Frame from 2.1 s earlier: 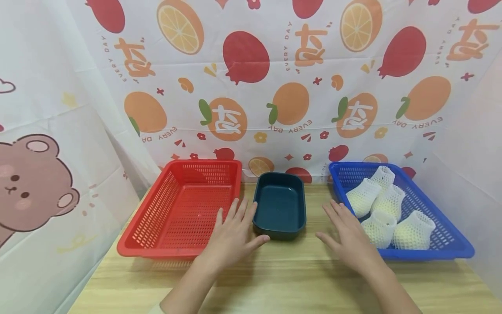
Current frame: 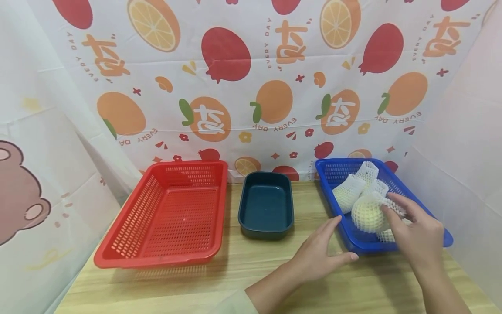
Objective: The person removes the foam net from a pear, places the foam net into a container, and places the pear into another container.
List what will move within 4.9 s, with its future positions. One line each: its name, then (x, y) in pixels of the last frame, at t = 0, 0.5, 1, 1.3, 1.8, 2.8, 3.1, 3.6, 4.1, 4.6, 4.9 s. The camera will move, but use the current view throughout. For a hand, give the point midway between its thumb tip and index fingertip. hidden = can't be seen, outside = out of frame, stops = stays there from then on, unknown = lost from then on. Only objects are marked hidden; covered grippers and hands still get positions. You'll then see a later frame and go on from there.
yellow pear: (368, 215) (341, 240) (313, 247) (294, 256) (278, 273) (271, 277) stops
white foam net: (373, 212) (345, 236) (315, 244) (296, 250) (278, 264) (270, 270) (271, 269) (271, 270) (269, 270) (267, 268) (267, 266)
left hand: (338, 234) (335, 232) (314, 243) (295, 256) (281, 265) (266, 266) (261, 262) (263, 263) (264, 263) (265, 259) (264, 255)
right hand: (375, 203) (340, 225) (306, 236) (286, 244) (269, 254) (265, 266) (267, 269) (267, 267) (266, 267) (263, 263) (260, 259)

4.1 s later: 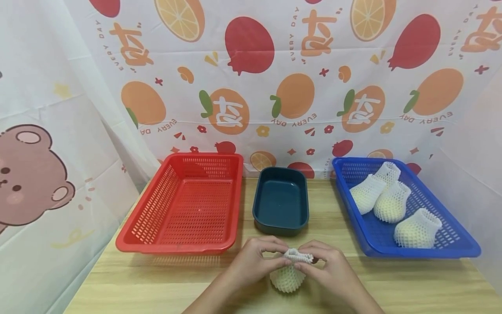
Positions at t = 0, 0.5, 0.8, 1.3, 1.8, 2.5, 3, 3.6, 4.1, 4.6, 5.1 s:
white foam net: (289, 269) (288, 266) (290, 265) (291, 254) (293, 246) (283, 227) (293, 220) (295, 206) (283, 210) (277, 214) (275, 214)
left hand: (280, 260) (281, 256) (280, 252) (290, 244) (288, 233) (256, 216) (259, 219) (260, 206) (272, 225) (271, 232) (272, 233)
right hand: (282, 263) (279, 259) (276, 255) (271, 251) (274, 248) (280, 231) (298, 216) (298, 200) (279, 201) (273, 209) (274, 214)

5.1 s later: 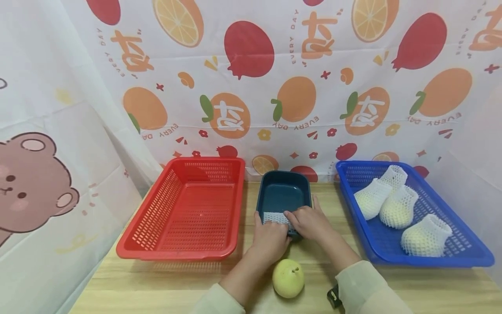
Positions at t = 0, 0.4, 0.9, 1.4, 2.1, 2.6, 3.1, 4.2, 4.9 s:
yellow pear: (289, 279) (289, 279) (289, 279) (288, 279) (286, 264) (284, 258) (276, 238) (216, 219) (213, 231)
left hand: (274, 238) (274, 236) (272, 234) (277, 250) (283, 261) (280, 254) (266, 230) (211, 214) (204, 229)
right hand: (276, 219) (277, 221) (278, 257) (276, 271) (274, 254) (272, 250) (268, 237) (215, 229) (211, 245)

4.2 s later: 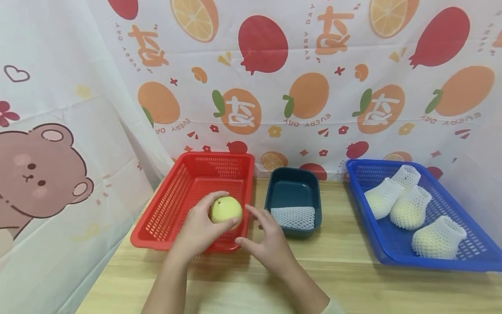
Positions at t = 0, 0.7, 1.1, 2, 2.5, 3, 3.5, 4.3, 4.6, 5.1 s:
yellow pear: (227, 213) (223, 225) (225, 230) stops
yellow pear: (433, 242) (433, 242) (433, 242) (433, 242) (433, 242) (433, 242) (433, 242) (435, 239) (434, 231) (422, 224)
white foam net: (438, 238) (438, 238) (438, 238) (438, 238) (438, 238) (438, 238) (438, 238) (439, 234) (440, 226) (426, 216)
left hand: (222, 208) (214, 222) (214, 224) (215, 222) (225, 211) (284, 216) (357, 229) (413, 242) (412, 234) (411, 218)
right hand: (226, 223) (221, 238) (221, 239) (230, 233) (286, 222) (366, 208) (435, 211) (429, 222) (433, 212) (417, 205)

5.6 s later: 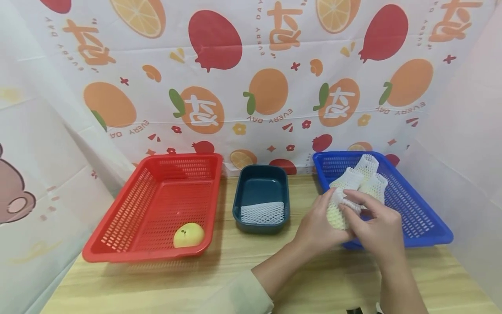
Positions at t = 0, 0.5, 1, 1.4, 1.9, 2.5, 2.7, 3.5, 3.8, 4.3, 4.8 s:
yellow pear: (340, 216) (314, 225) (292, 239) (278, 248) (269, 252) (263, 260) (263, 260) (262, 258) stops
white foam net: (344, 208) (317, 218) (295, 231) (280, 240) (269, 244) (262, 252) (261, 252) (259, 249) (260, 242) (260, 227) (254, 206)
left hand: (337, 210) (313, 223) (289, 237) (276, 243) (266, 248) (257, 249) (254, 248) (255, 240) (251, 232) (247, 224) (244, 202)
right hand: (332, 202) (303, 212) (283, 226) (270, 237) (259, 241) (252, 245) (255, 247) (253, 238) (252, 232) (245, 232) (244, 218)

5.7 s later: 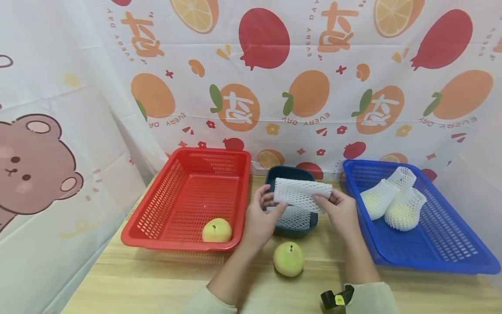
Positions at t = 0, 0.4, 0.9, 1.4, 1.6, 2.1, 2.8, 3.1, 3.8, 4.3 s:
yellow pear: (289, 259) (289, 259) (289, 259) (289, 259) (289, 259) (289, 259) (290, 259) (298, 252) (301, 240) (289, 225)
white foam net: (301, 194) (296, 188) (286, 192) (283, 196) (281, 197) (290, 196) stops
left hand: (265, 193) (273, 203) (280, 222) (281, 224) (281, 223) (280, 218) (285, 218) (295, 223) (301, 233) (284, 211)
right hand: (303, 192) (295, 185) (286, 186) (281, 189) (277, 197) (280, 208) (275, 250) (285, 237) (293, 225) (288, 212)

